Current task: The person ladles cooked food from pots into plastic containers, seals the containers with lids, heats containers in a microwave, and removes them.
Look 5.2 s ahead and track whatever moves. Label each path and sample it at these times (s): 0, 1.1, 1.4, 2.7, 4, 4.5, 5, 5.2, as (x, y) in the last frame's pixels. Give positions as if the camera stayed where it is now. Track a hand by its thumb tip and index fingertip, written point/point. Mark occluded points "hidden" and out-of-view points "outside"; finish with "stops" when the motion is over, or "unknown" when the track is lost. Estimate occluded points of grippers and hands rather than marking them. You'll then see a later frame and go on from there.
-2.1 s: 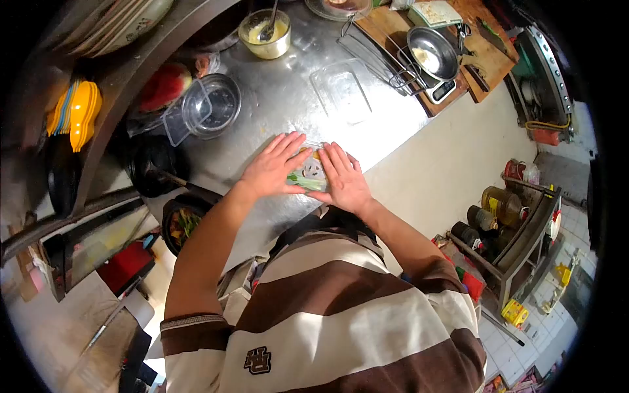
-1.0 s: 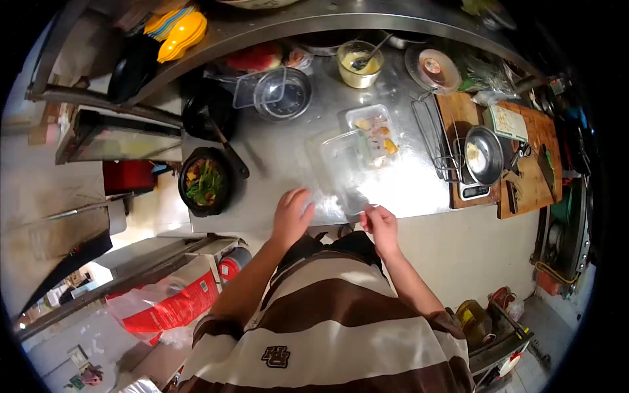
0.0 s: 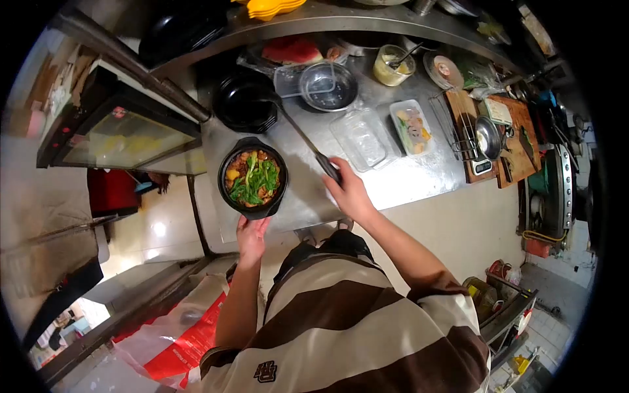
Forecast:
black clay pot with handles: (253, 178) (315, 166) (317, 167) (323, 166) (322, 166) (321, 166) (321, 168) (320, 172)
long metal ladle with dark handle: (305, 138) (353, 180) (353, 182) (360, 194) (424, 171) (407, 161) (374, 176) (363, 182)
left hand: (256, 214)/(253, 206) (321, 204)/(319, 199) (324, 204)/(324, 197) (329, 204)/(329, 199) (329, 202)/(327, 199) (329, 203)/(328, 199) (326, 204)/(327, 200) (324, 207)/(324, 204)
right hand: (328, 179)/(334, 161) (377, 217)/(379, 195) (373, 225)/(378, 202) (394, 224)/(383, 219) (456, 201)/(443, 192) (421, 205)/(425, 182) (402, 217)/(401, 191) (393, 217)/(390, 191)

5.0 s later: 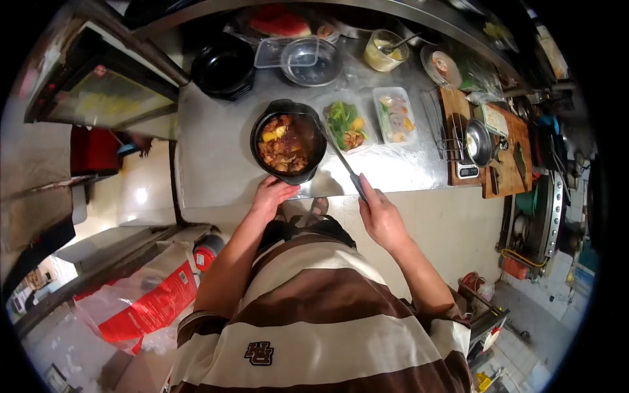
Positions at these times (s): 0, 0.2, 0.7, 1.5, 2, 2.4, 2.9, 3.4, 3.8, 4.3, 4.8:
black clay pot with handles: (288, 141) (286, 145) (284, 145) (286, 145) (283, 147) (279, 149) (278, 149) (278, 149) (278, 149) stops
long metal ladle with dark handle: (339, 154) (327, 160) (316, 173) (336, 165) (323, 182) (318, 179) (333, 169) (389, 157) (383, 150) (392, 141) (325, 170)
left hand: (289, 180)/(290, 176) (285, 183)/(287, 180) (274, 184)/(277, 178) (274, 183)/(276, 179) (274, 184)/(277, 181) (272, 184)/(275, 182) (272, 185)/(275, 181) (272, 184)/(274, 182) (271, 184)/(274, 181) (272, 184)/(275, 182) (282, 187)/(286, 184)
right hand: (363, 204)/(366, 174) (355, 202)/(353, 173) (358, 219)/(350, 192) (378, 204)/(367, 191) (369, 204)/(355, 203) (363, 201)/(350, 200) (382, 197)/(368, 194) (416, 192)/(405, 179) (394, 188)/(395, 173) (395, 187)/(399, 170) (344, 212)/(346, 185)

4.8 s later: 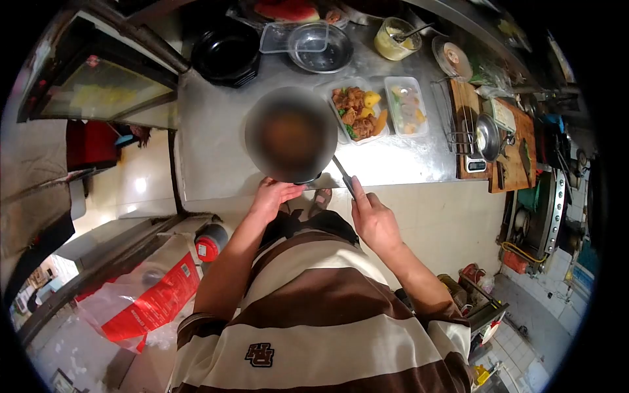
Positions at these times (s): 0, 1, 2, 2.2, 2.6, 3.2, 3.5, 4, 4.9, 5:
long metal ladle with dark handle: (337, 162) (329, 190) (399, 164) (405, 163) (412, 162) (416, 155) (410, 145) (404, 144) (394, 160) (402, 157)
right hand: (356, 207)/(359, 179) (365, 228)/(350, 216) (407, 211)/(406, 194) (409, 217)/(409, 200) (414, 215)/(414, 199) (414, 211)/(417, 195) (409, 190)/(413, 175) (407, 201)/(410, 183) (397, 216)/(403, 199) (400, 211)/(406, 193)

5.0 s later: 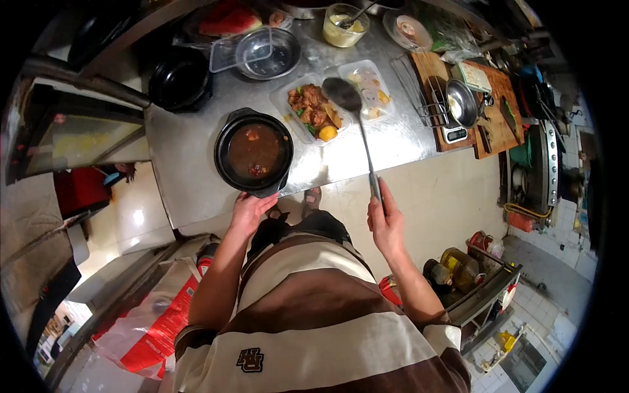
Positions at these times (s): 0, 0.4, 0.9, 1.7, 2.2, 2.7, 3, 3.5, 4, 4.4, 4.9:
black clay pot with handles: (254, 152) (254, 152) (253, 152) (253, 144) (253, 145) (255, 131) (261, 124) (276, 114) (285, 107) (293, 104) (303, 104)
long metal ladle with dark handle: (366, 144) (355, 131) (371, 133) (315, 157) (310, 165) (317, 152) (322, 148) (327, 145) (327, 142) (329, 143) (333, 152)
left hand: (262, 190)/(264, 183) (263, 190)/(264, 184) (263, 190)/(264, 183) (268, 187)/(266, 174) (264, 183)/(261, 168) (267, 178)/(261, 164) (273, 175)/(265, 157) (284, 163)/(277, 148) (296, 153)/(285, 137) (305, 149)/(296, 132) (311, 151)/(303, 130)
right hand: (374, 200)/(379, 181) (366, 183)/(372, 166) (379, 192)/(382, 172) (348, 208)/(343, 185) (344, 213)/(339, 187) (349, 205)/(342, 181) (349, 200)/(345, 183) (345, 194)/(343, 187) (338, 196)/(336, 192) (336, 198)/(335, 197) (332, 206)/(331, 205)

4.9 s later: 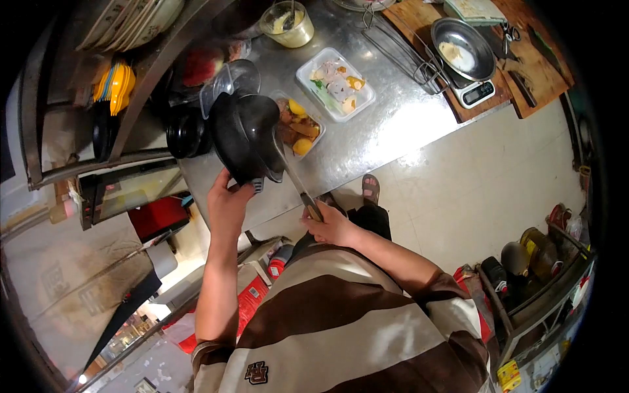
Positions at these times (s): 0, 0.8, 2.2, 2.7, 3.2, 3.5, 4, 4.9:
black clay pot with handles: (246, 139) (215, 181) (208, 191) stops
long metal ladle with dark handle: (290, 172) (237, 195) (234, 187) stops
clear rectangular plastic lid: (216, 90) (216, 90) (201, 93) (285, 136) (297, 126) (304, 134) (310, 140) (310, 144)
left hand: (249, 185)/(244, 166) (230, 214)/(229, 199) (175, 121)/(169, 120) (240, 136)/(240, 131) (257, 116)/(257, 112) (265, 122)/(266, 117) (282, 135)/(290, 112) (290, 157)/(310, 122)
right hand: (303, 223)/(307, 221) (270, 229)/(284, 221) (312, 166)/(317, 157) (313, 161)/(317, 151) (318, 142)/(325, 138) (326, 147)/(330, 147) (321, 151)/(328, 127) (304, 165)/(323, 126)

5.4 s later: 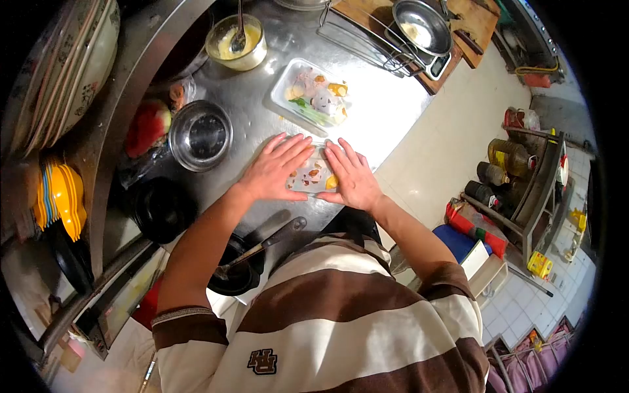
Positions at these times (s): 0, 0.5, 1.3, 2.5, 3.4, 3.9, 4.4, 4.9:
clear plastic takeaway container: (312, 171) (312, 171) (312, 177) (323, 88) (329, 96) (325, 100) stops
clear rectangular plastic lid: (312, 170) (314, 170) (308, 169) (319, 90) (328, 95) (325, 99) stops
left hand: (305, 194)/(312, 148) (307, 193)/(316, 149) (294, 172)/(265, 133) (287, 75)/(286, 81) (300, 84)/(283, 66) unknown
right hand: (323, 195)/(326, 150) (322, 194)/(322, 151) (331, 176)/(356, 147) (351, 118)/(359, 130) (357, 113)/(363, 101) (421, 122)/(405, 102) unknown

